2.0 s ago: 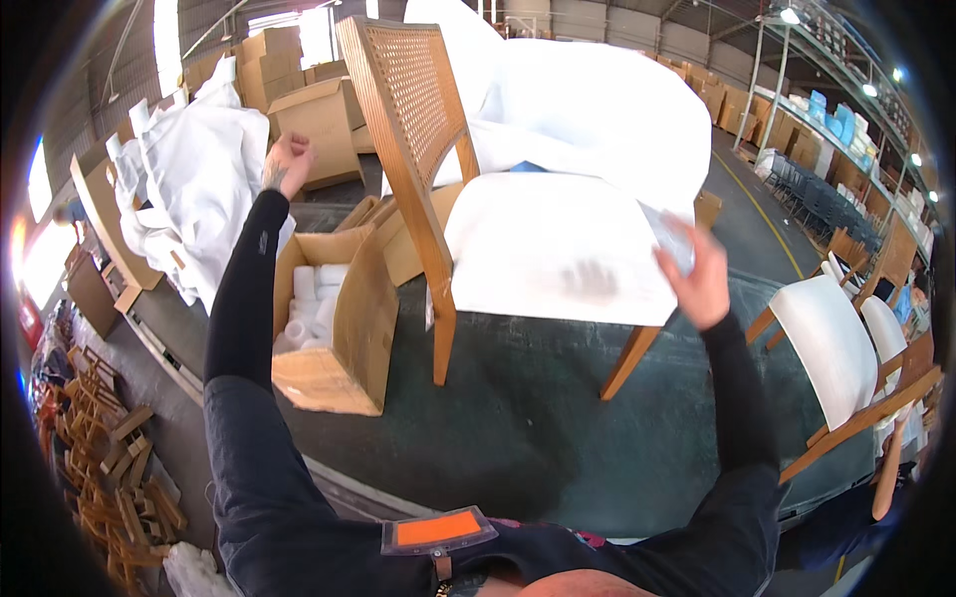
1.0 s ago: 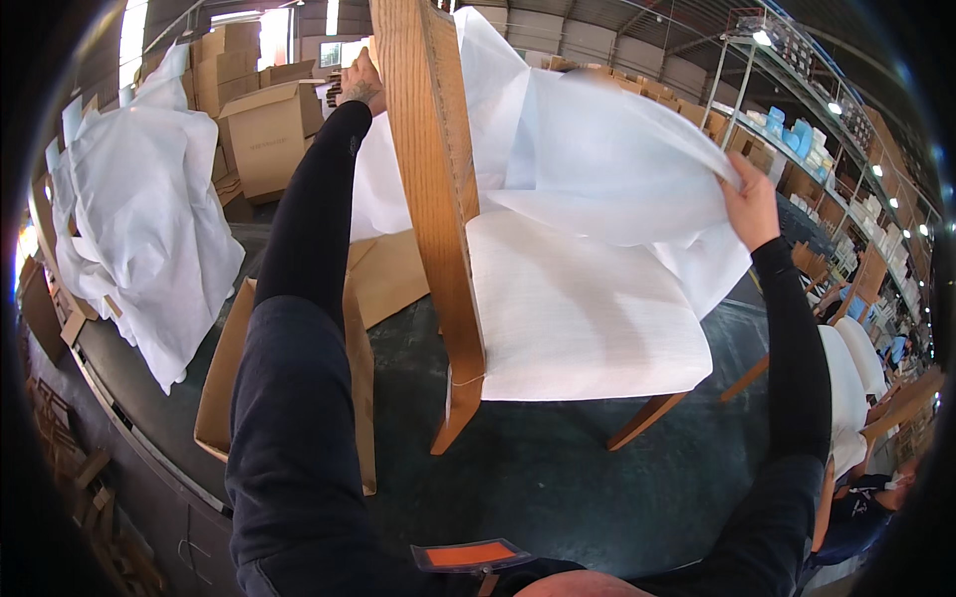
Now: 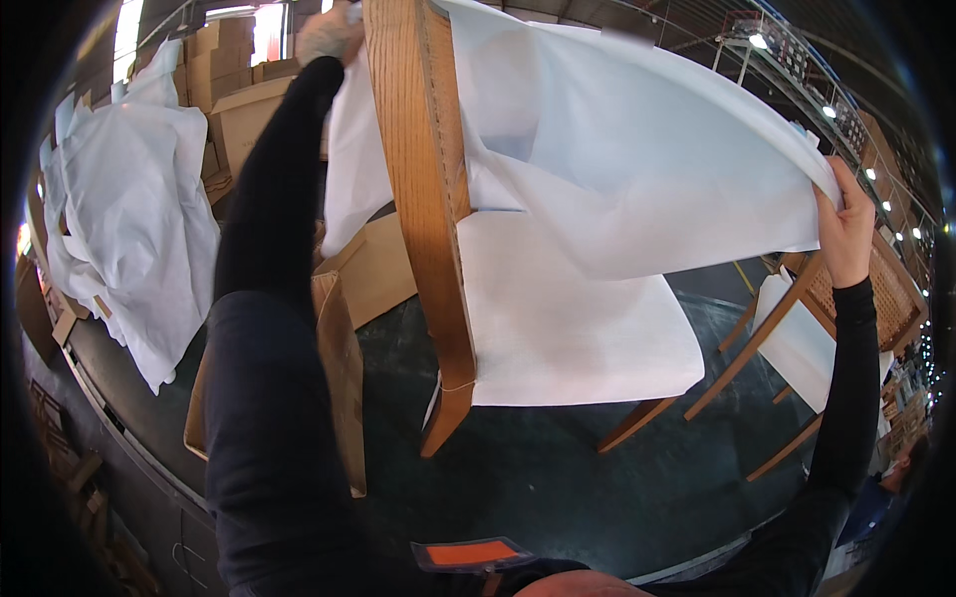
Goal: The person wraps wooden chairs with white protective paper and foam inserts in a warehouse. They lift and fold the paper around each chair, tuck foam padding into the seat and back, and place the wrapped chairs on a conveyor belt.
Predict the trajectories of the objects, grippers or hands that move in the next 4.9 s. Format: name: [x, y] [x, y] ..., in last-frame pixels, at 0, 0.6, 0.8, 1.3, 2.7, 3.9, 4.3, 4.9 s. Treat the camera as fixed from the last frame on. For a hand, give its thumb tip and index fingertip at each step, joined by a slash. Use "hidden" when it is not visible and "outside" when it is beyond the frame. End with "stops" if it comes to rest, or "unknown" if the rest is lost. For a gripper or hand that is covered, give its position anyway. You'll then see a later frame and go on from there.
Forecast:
wooden chair with white seat: [530, 291] [530, 291] [530, 291] [530, 291] [530, 291] [530, 291] [530, 291] [583, 299]
white protective chair cover: [597, 142] [575, 115] [534, 146] [523, 271] [492, 208] [492, 208] [403, 285] [410, 339]
white foam leg sleeve: hidden hidden hidden hidden hidden [457, 494] [430, 531] [431, 491]
left hand: [372, 10]/[355, 1] [185, 216]/[157, 206] [398, 396]/[367, 367] [467, 495]/[456, 477] [526, 508]/[531, 508] [384, 415]/[368, 416] [417, 329]/[387, 307] [433, 282]/[407, 268]
right hand: [819, 181]/[821, 153] [821, 293]/[830, 264] [777, 352]/[781, 328] [691, 432]/[689, 418] [564, 560]/[555, 556] [444, 524]/[449, 489] [425, 557]/[432, 524] [447, 506]/[433, 473]

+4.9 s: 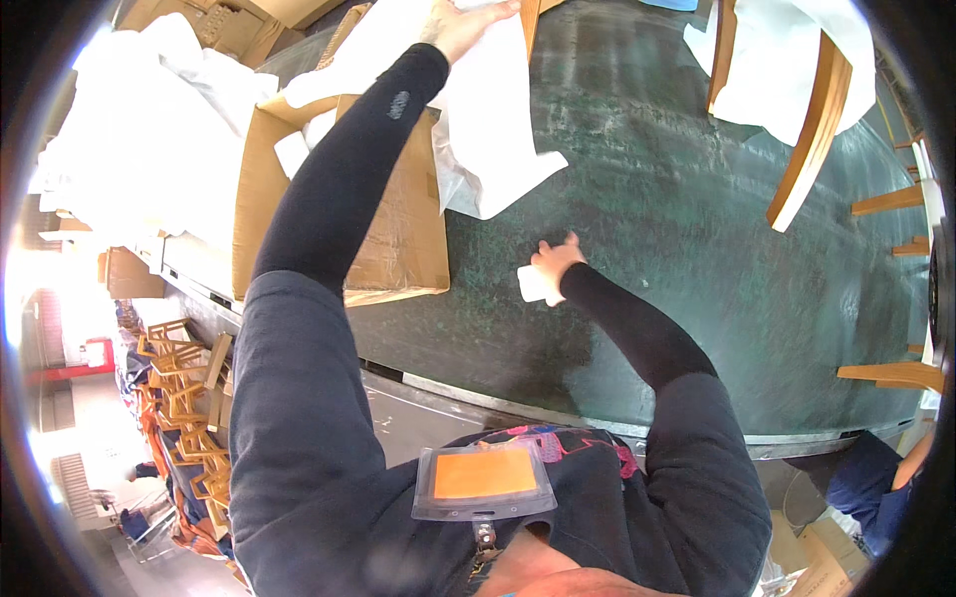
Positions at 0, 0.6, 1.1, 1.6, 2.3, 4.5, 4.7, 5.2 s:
wooden chair with white seat: [732, 37] [726, 39] [702, 23] outside outside [756, 23] [808, 59] [739, 4]
white protective chair cover: [485, 90] [482, 89] [495, 93] outside outside [748, 73] [786, 98] [717, 21]
white foam leg sleeve: [535, 282] [479, 206] [477, 187] [465, 127] [440, 147] stops
white foam leg sleeve: hidden hidden hidden hidden hidden [703, 265] [620, 211] [665, 283]
left hand: [499, 12]/[461, 6] outside outside outside [424, 18]/outside unknown
right hand: [553, 302]/[538, 259] [457, 229]/[487, 195] [454, 208]/[486, 186] [443, 149]/[465, 128] [531, 198]/[516, 210] [703, 290]/[711, 264] [616, 238]/[631, 216] [669, 298]/[677, 258]

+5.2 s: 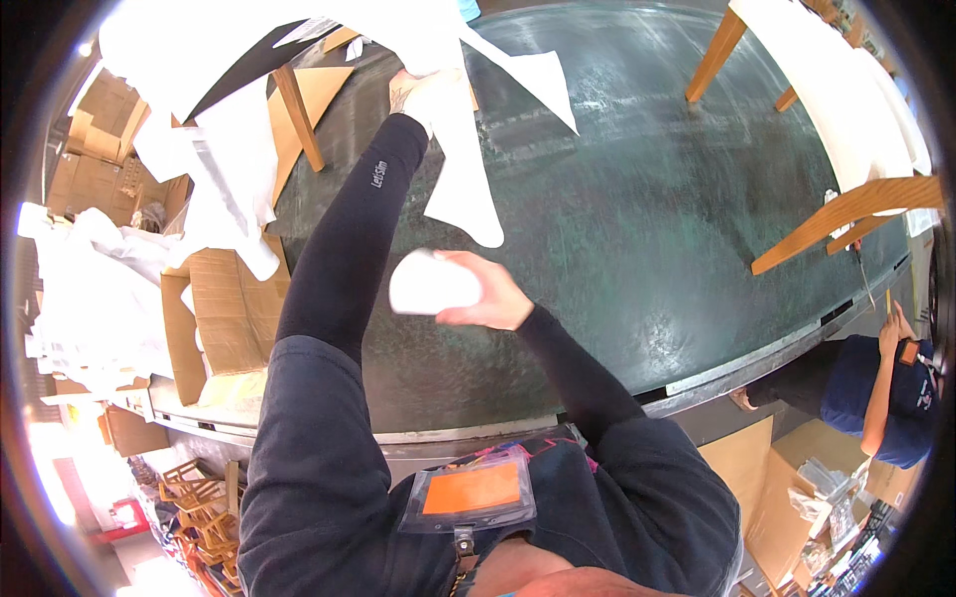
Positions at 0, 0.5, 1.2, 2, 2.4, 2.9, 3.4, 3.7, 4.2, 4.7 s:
wooden chair with white seat: [336, 37] [351, 24] [335, 15] [175, 210] [197, 166] [162, 295] [197, 277] [196, 299] [180, 321] [209, 254]
white protective chair cover: [396, 37] [403, 27] [337, 4] [160, 201] [166, 163] [133, 303] [156, 302] [156, 324] [146, 348] [173, 269]
white foam leg sleeve: [432, 284] [490, 220] [481, 193] [447, 271] [447, 271] [447, 271] hidden hidden hidden hidden
left hand: [459, 68]/[447, 63] [453, 72]/[449, 72] [460, 93]/[456, 87] [151, 268]/[148, 283] [110, 189]/[115, 200] [106, 341]/[103, 337] [131, 409]/[134, 390] [154, 467]/[149, 411] [135, 448]/[138, 413] [133, 452]/[135, 423]
right hand: [451, 294]/[455, 255] [477, 230]/[486, 215] [510, 189]/[466, 188] [383, 88]/[435, 23] [353, 43]/[429, 10] [320, 174]/[415, 56] [220, 211]/[214, 141] [228, 224]/[224, 142] [188, 241]/[169, 173] unknown

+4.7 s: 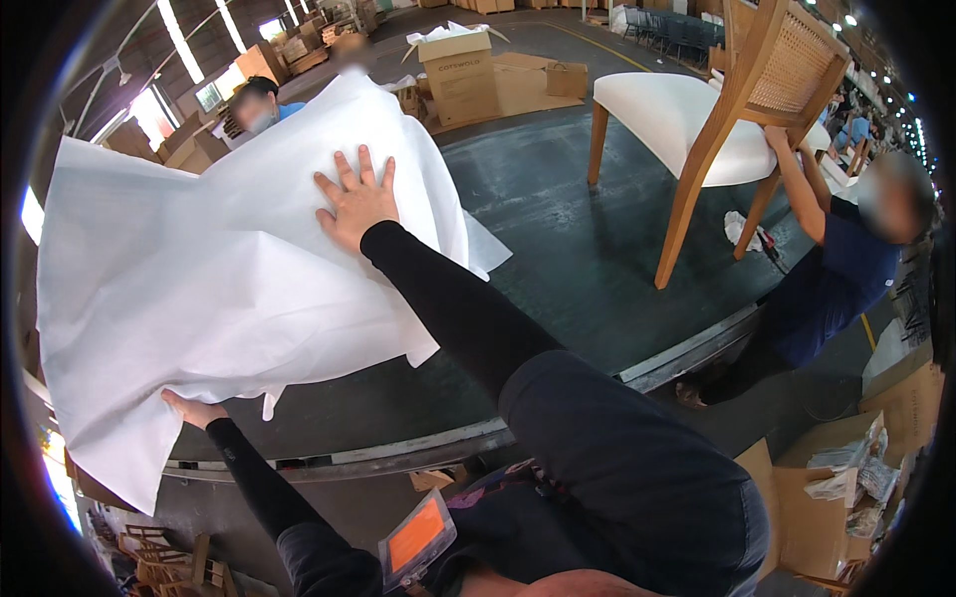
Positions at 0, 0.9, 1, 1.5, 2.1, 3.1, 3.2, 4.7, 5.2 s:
wooden chair with white seat: [284, 261] [268, 278] [267, 286] [267, 298] [279, 293] [271, 291] [274, 289] [348, 267] [375, 258]
white protective chair cover: [254, 261] [233, 283] [232, 292] [246, 303] [257, 300] [247, 296] [250, 293] [351, 264] [378, 255]
left hand: [157, 390]/[160, 382] [170, 380]/[176, 368] [169, 381]/[174, 369] [173, 377]/[173, 367] [169, 367]/[173, 355] [168, 369]/[169, 357] [168, 371]/[169, 360] [158, 359]/[156, 354] unknown

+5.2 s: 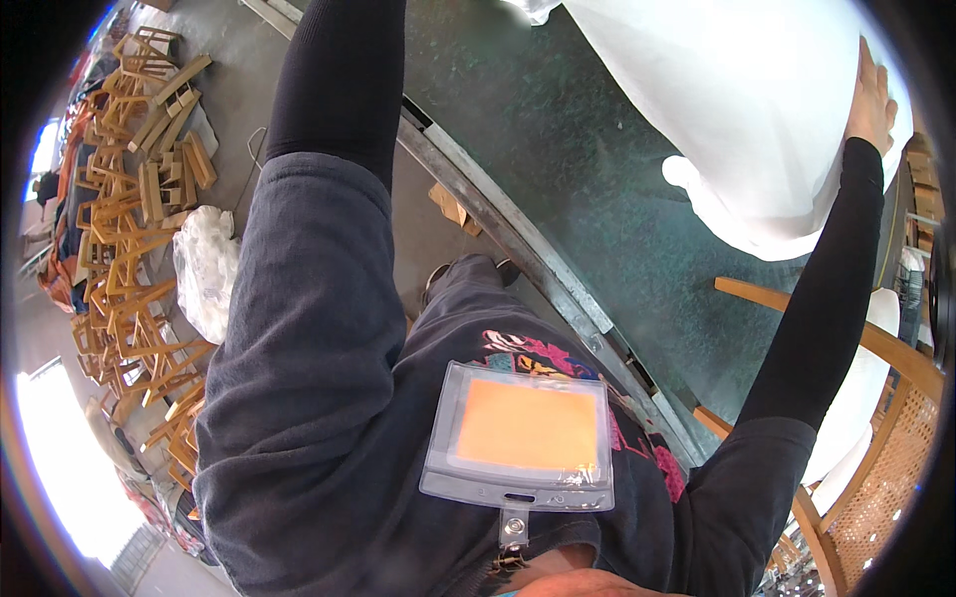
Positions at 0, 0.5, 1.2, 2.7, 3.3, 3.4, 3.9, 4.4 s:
wooden chair with white seat: [724, 82] [732, 72] outside outside stops
white protective chair cover: [724, 82] [732, 72] outside outside stops

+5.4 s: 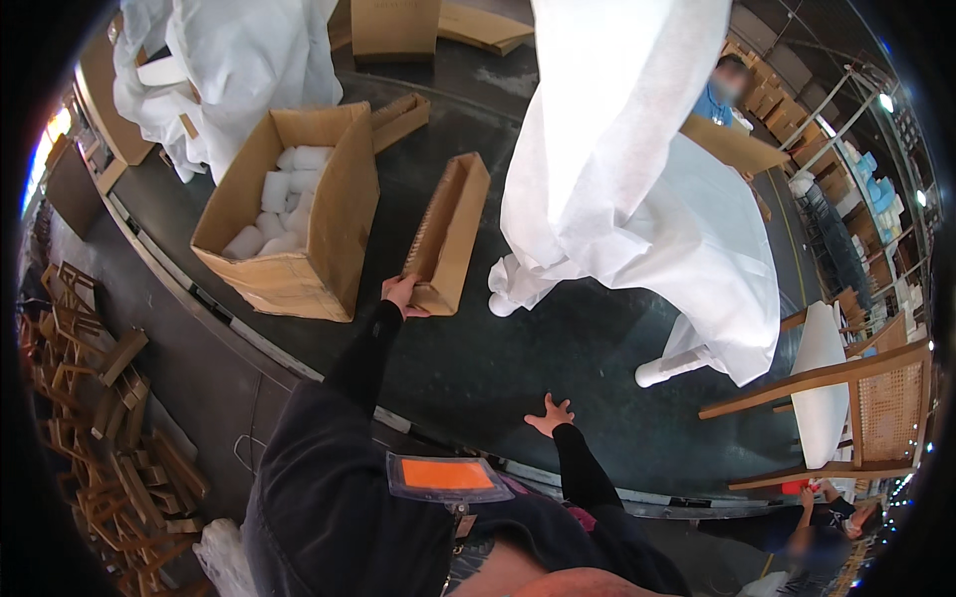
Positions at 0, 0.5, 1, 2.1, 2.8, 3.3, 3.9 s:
long cardboard channel protector: [445, 233] [320, 2] outside hidden outside outside outside
left hand: [418, 273]/[414, 274] [363, 149]/[357, 126] [279, 60]/[263, 17] [370, 123]/[359, 91] [399, 149]/[399, 126] outside outside
right hand: [520, 419]/[551, 391] [483, 377]/[467, 310] unknown

